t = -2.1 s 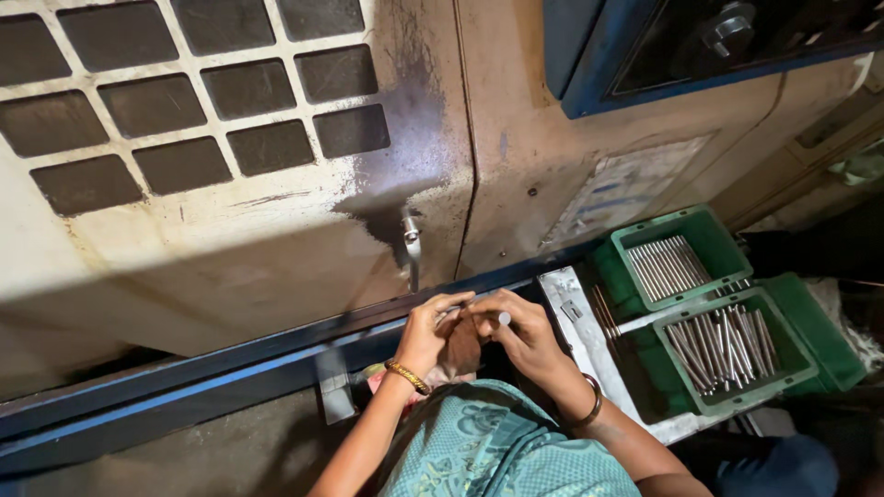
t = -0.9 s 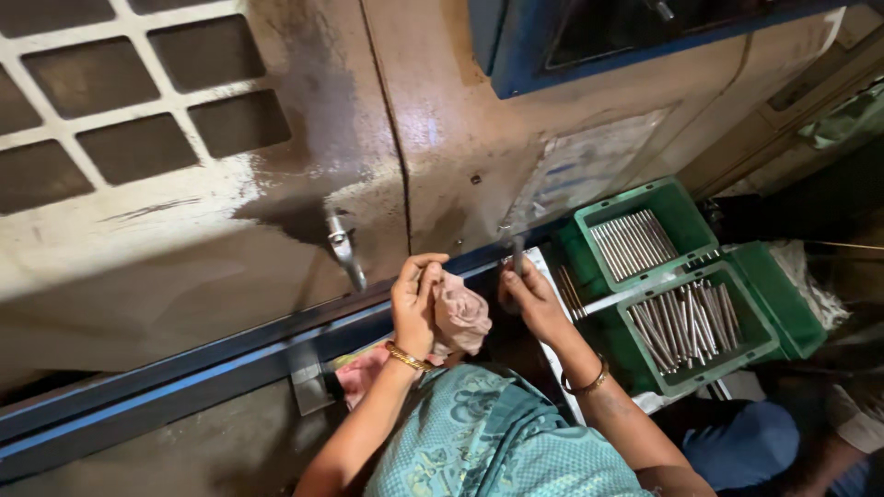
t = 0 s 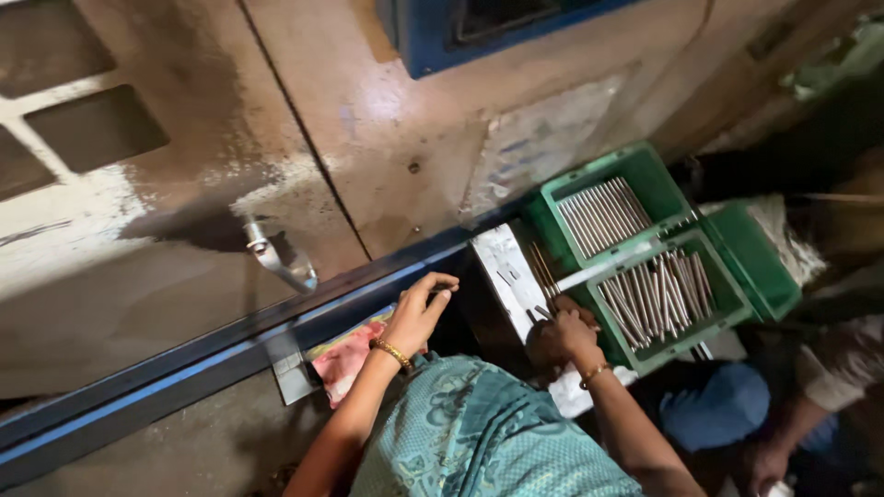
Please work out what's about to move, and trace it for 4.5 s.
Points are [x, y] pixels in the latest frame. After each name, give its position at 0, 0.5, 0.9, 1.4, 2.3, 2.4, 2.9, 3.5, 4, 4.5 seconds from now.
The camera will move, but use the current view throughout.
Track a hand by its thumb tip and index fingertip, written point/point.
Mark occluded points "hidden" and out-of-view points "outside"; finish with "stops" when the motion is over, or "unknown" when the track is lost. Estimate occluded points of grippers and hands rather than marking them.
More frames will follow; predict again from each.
steel rod: [518, 259] [452, 266] [427, 244] [388, 237] [312, 108] [313, 108] [319, 99] [297, 104] [302, 103] [310, 103]
pinkish-brown rag: [559, 335] [540, 386] stops
left hand: [446, 292]/[451, 281] [426, 268]/[427, 251] [370, 284]/[393, 258] [297, 261]/[317, 244] [221, 153]/[207, 106] [222, 154]/[207, 107] [223, 156]/[202, 110] [266, 170]/[239, 130] [278, 177]/[259, 143] [291, 215]/[286, 167]
right hand: [535, 325]/[556, 308] [474, 280]/[463, 252] [451, 235]/[432, 230] [397, 188]/[378, 242] [280, 118]/[288, 77] [282, 117]/[289, 73] [286, 109]/[296, 57] [273, 115]/[255, 75] [272, 115]/[259, 71] [278, 106]/[272, 59]

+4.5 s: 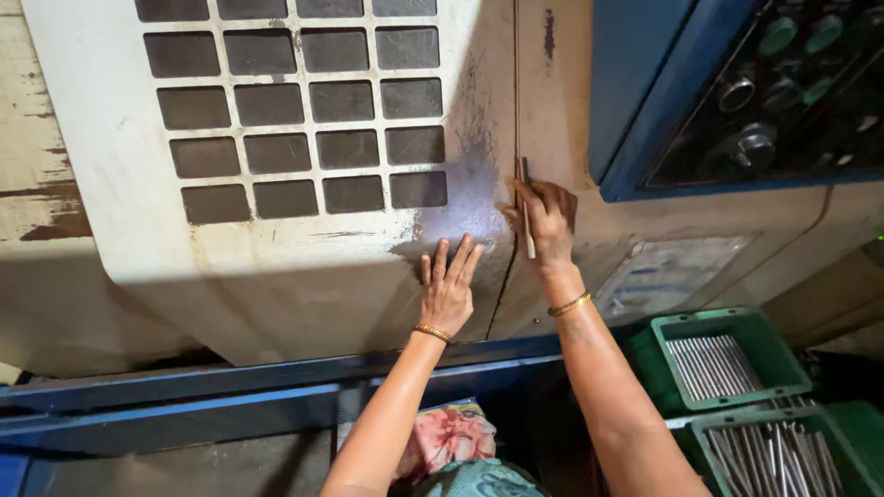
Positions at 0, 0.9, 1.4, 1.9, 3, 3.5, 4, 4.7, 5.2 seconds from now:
steel rod: [526, 210] [526, 209] [526, 209] [525, 209] [442, 159] [423, 176] [393, 168] [385, 221] [406, 355]
left hand: [460, 283]/[478, 247] [463, 283]/[484, 251] [460, 284]/[484, 252] [464, 290]/[481, 256] [407, 198]/[393, 166] [388, 186]/[378, 183] [349, 177]/[350, 177] [386, 252]/[368, 248] [407, 357]/[391, 346]
right hand: [502, 207]/[517, 181] [511, 204]/[511, 185] [513, 203]/[512, 183] [512, 201]/[512, 183] [459, 139]/[435, 154] [430, 167]/[401, 169] [429, 165]/[409, 147] [396, 188]/[394, 177] [396, 361]/[387, 333]

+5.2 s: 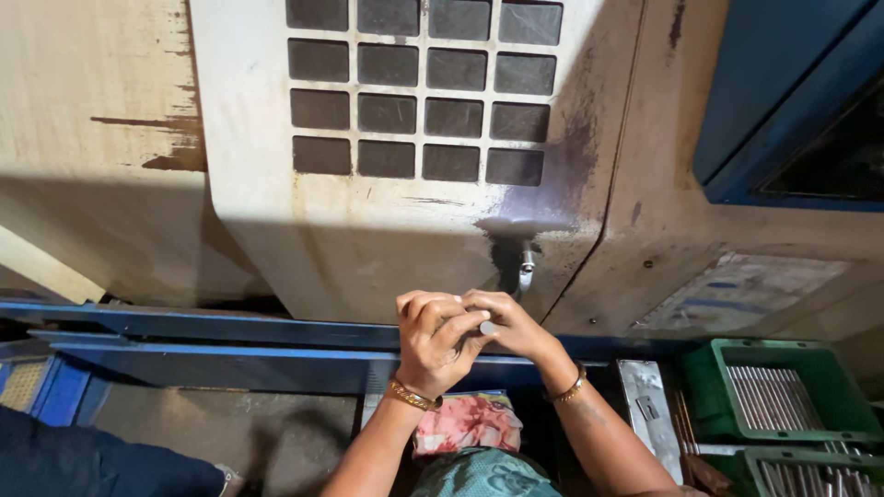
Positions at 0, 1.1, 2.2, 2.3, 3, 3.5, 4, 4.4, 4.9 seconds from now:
steel rod: [486, 329] [536, 285] [531, 275] [537, 274] [569, 285] [571, 275] [586, 278] [661, 224] [610, 201]
left hand: [496, 329]/[485, 315] [500, 304]/[507, 302] [505, 327]/[514, 316] [512, 327]/[523, 319] [557, 309]/[558, 293] [547, 332]/[537, 325] [536, 321]/[532, 314] [528, 271]/[541, 258] [542, 188]/[550, 141]
right hand: [468, 334]/[461, 307] [528, 295]/[538, 270] [549, 252]/[542, 225] [555, 252]/[546, 226] [544, 288]/[531, 261] [578, 271]/[550, 293] [576, 284]/[562, 293] [638, 211]/[638, 185] [577, 208]/[592, 165]

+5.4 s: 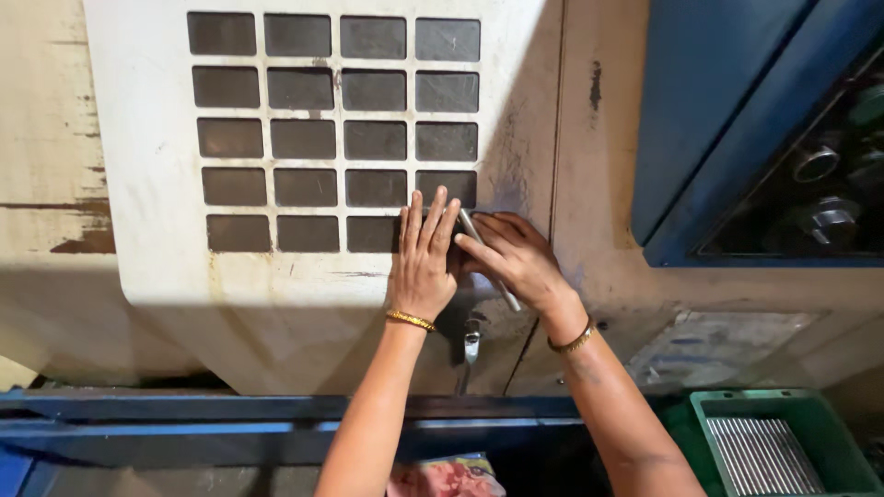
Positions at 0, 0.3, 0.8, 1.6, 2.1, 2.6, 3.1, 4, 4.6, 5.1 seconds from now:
steel rod: [489, 260] [487, 275] [496, 270] [555, 303] [548, 305] [569, 312] [563, 344] [538, 343] stops
left hand: [448, 245]/[454, 198] [444, 247]/[462, 220] [441, 258]/[454, 223] [503, 340]/[520, 321] [480, 339]/[511, 319] [481, 342]/[510, 322] [515, 366]/[514, 340] [499, 389]/[498, 377] [475, 347]/[480, 330] [482, 340]/[478, 304]
right hand: [464, 269]/[456, 232] [462, 284]/[453, 245] [465, 277]/[467, 234] [529, 294]/[540, 269] [527, 289]/[532, 274] [548, 303]/[551, 275] [601, 321]/[532, 326] [540, 308]/[510, 331] [532, 332]/[511, 320] [516, 345]/[516, 307]

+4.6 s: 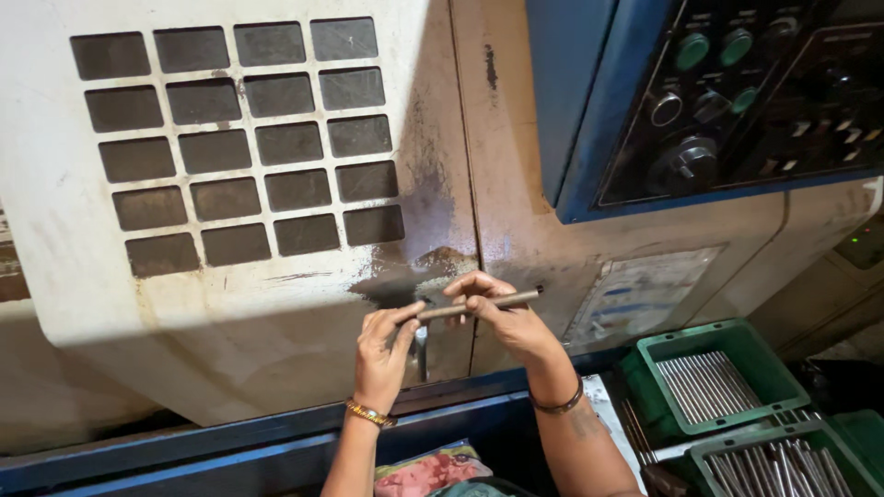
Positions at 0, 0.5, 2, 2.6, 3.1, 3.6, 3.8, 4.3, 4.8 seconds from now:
steel rod: [477, 305] [476, 308] [422, 355] [420, 321] [486, 247] [484, 247] [485, 247] [495, 245] [500, 244]
white sliding machine door with grid window: [265, 215] [265, 215] [265, 215] [265, 215] [265, 215] [265, 215] [265, 215] [267, 214] [189, 223]
left hand: [419, 324]/[420, 307] [424, 316]/[414, 282] [411, 362]/[426, 353] [406, 334]/[407, 299] [376, 257]/[373, 222] [381, 264]/[376, 229] [438, 297]/[421, 257] [427, 321]/[429, 263] [364, 329]/[360, 275]
right hand: [466, 299]/[448, 293] [453, 313]/[449, 279] [410, 369]/[417, 345] [431, 313]/[422, 290] [462, 222]/[466, 205] [459, 225]/[467, 209] [461, 223]/[468, 208] [471, 219]/[476, 202] [472, 221]/[478, 206]

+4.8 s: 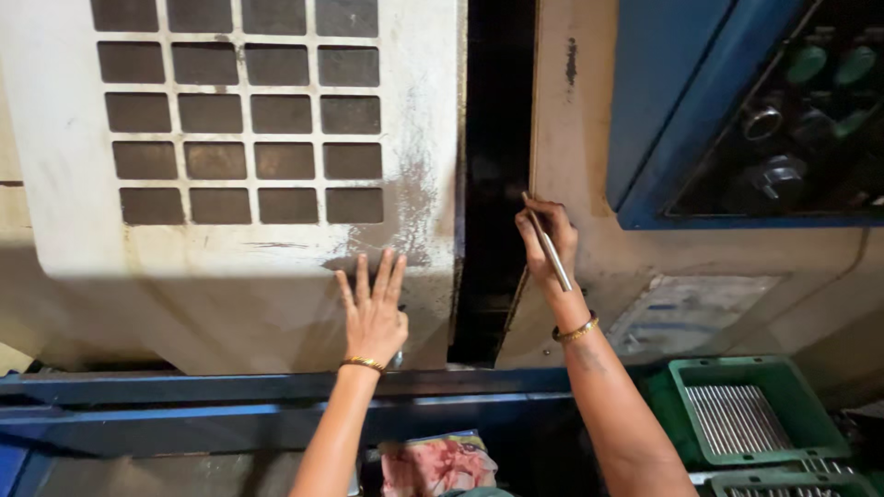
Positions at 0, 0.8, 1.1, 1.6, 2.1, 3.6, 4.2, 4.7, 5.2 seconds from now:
steel rod: [547, 244] [471, 207] [393, 180] [346, 212] [356, 212] [334, 191] stops
steel rod: hidden [340, 190] [340, 190] [335, 194] [372, 194] [333, 208] [336, 213] [464, 259] [747, 212]
white sliding machine door with grid window: [251, 182] [108, 181] [60, 175] [54, 170] [54, 173] [55, 170] [51, 176] [49, 182] [79, 185]
left hand: [398, 309]/[402, 256] [330, 191]/[301, 140] [286, 192]/[254, 142] [278, 196]/[246, 146] [277, 195]/[246, 147] [277, 194]/[246, 145] [279, 193]/[247, 146] [263, 306]/[225, 273] [274, 340]/[234, 297]
right hand: [522, 217]/[531, 202] [441, 190]/[438, 181] [372, 171]/[362, 177] [344, 183]/[338, 175] [392, 173]/[369, 183] [315, 199]/[358, 189] [316, 205]/[350, 199] [448, 273]/[451, 252] [699, 203]/[785, 160]

